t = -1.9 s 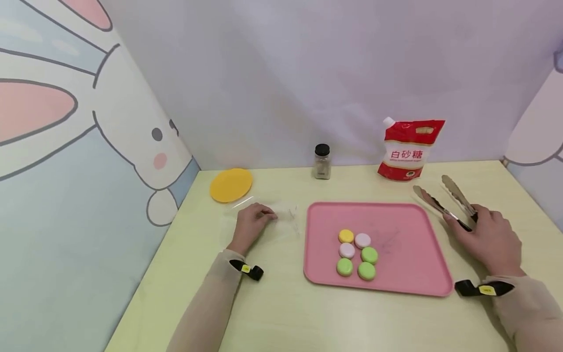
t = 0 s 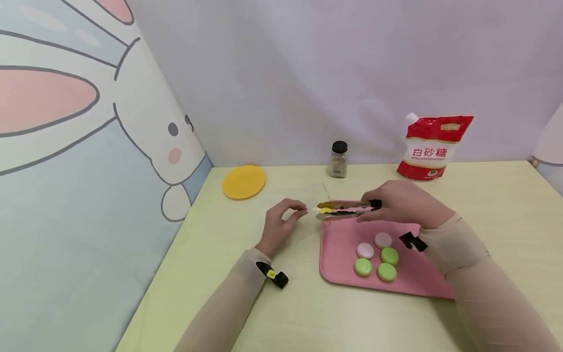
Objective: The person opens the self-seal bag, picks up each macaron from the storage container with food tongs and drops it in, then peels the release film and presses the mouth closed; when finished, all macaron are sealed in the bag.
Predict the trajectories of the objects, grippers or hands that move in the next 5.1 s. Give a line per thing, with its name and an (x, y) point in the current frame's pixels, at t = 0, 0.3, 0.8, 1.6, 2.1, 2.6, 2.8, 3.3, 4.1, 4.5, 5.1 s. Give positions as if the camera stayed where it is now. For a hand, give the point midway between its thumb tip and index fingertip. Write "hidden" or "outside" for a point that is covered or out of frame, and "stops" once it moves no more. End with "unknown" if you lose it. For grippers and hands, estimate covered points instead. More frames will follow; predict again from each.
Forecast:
clear self-seal bag: (297, 207) (293, 213) (301, 214) (304, 215) (311, 218) (310, 218) stops
metal food tongs: (356, 208) (357, 216) (334, 213) (347, 210) (420, 235) (411, 230) (412, 233) (420, 222) (418, 222) (418, 223) (377, 221)
yellow macaron: (325, 209) (330, 217) (304, 212) (298, 222) stops
pale pink macaron: (383, 240) (383, 240) (383, 240) (383, 240) (383, 240) (383, 240) (383, 240) (394, 206) (393, 210) (392, 210) (350, 216)
right hand: (364, 220) (361, 225) (337, 223) (351, 218) (424, 240) (421, 246) (421, 247) (419, 237) (422, 238) (419, 238) (385, 241)

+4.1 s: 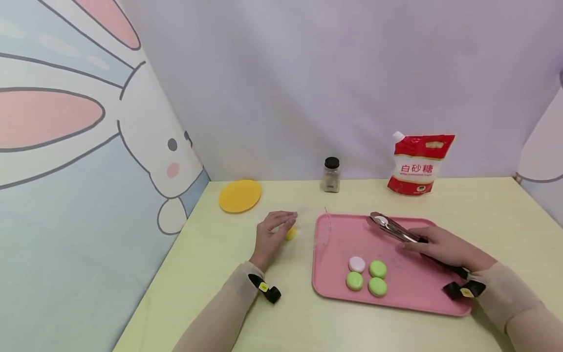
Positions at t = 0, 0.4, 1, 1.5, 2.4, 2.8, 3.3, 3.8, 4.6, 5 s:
metal food tongs: (406, 234) (406, 235) (365, 232) (327, 230) (355, 230) (391, 250) (391, 241) (390, 237) (391, 226) (391, 227)
pale pink macaron: (380, 221) (380, 221) (338, 227) (302, 230) (305, 238) stops
pale pink macaron: (356, 264) (356, 264) (356, 264) (356, 264) (356, 264) (356, 264) (355, 244) (356, 236) (359, 219) (359, 218)
right hand: (410, 250) (407, 250) (373, 252) (335, 243) (364, 247) (403, 265) (405, 259) (394, 243) (390, 234) (388, 231)

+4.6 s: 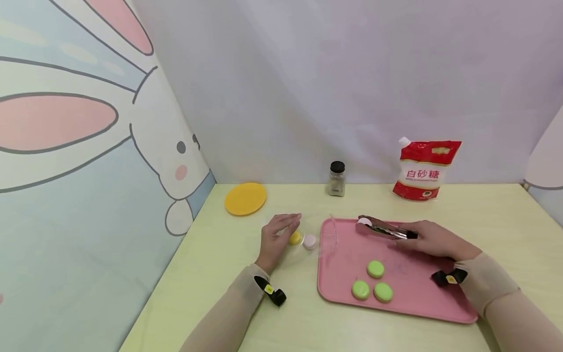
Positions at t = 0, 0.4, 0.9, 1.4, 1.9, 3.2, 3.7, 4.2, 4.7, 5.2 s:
metal food tongs: (396, 231) (396, 231) (351, 230) (328, 231) (329, 234) (406, 261) (407, 251) stops
pale pink macaron: (364, 223) (364, 223) (323, 228) (302, 230) (297, 237) stops
right hand: (395, 239) (393, 236) (362, 246) (332, 241) (337, 245) (416, 274) (417, 264) stops

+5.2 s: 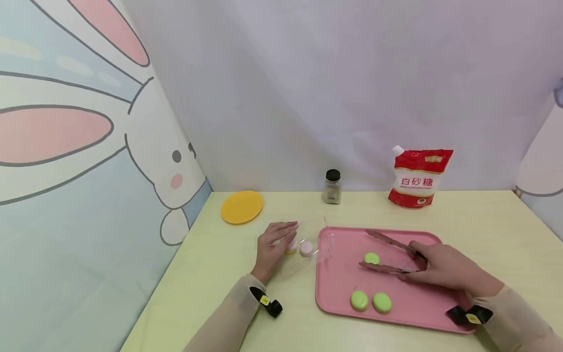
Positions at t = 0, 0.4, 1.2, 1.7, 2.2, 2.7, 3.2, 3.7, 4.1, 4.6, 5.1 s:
metal food tongs: (403, 258) (402, 263) (404, 259) (404, 254) (404, 253) (404, 254) (404, 254) (369, 244) (378, 289) (372, 273) (344, 236)
green macaron: (372, 259) (372, 259) (373, 246) (374, 243) (372, 243) (373, 245) (372, 246) (342, 289) (342, 289) (338, 276) (316, 236)
right hand: (412, 272) (410, 274) (415, 272) (415, 270) (415, 269) (416, 270) (414, 271) (384, 262) (393, 301) (388, 287) (358, 248)

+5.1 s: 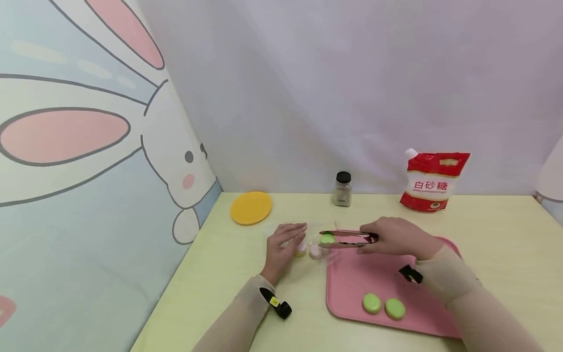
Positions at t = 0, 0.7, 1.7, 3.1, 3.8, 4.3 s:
metal food tongs: (355, 239) (353, 239) (421, 288) (428, 260) (430, 274) (430, 270)
green macaron: (327, 239) (308, 242) stops
green macaron: (395, 308) (395, 308) (395, 308) (395, 308) (393, 274) (391, 260)
right hand: (369, 252) (363, 252) (432, 305) (438, 277) stops

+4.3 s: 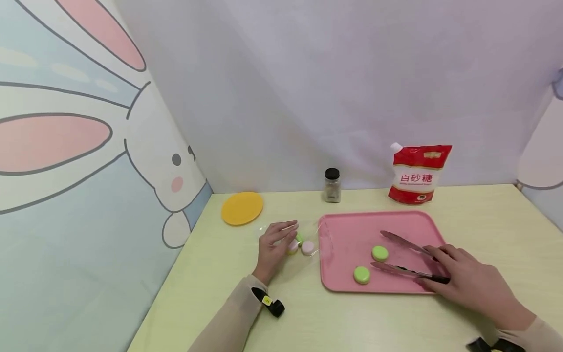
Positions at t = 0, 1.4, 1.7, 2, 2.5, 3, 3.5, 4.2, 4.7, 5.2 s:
metal food tongs: (417, 261) (417, 262) (417, 260) (392, 250) (329, 241) (343, 244) (401, 274) (408, 275) (408, 274) (416, 258)
green macaron: (380, 253) (384, 246) (383, 244) (356, 237) (298, 239) (296, 259) stops
green macaron: (362, 275) (362, 275) (362, 275) (362, 275) (362, 275) (362, 275) (362, 275) (362, 275) (362, 275) (369, 244)
right hand: (426, 272) (433, 280) (434, 278) (405, 267) (337, 250) (352, 254) (409, 286) (413, 286) (416, 282) (426, 272)

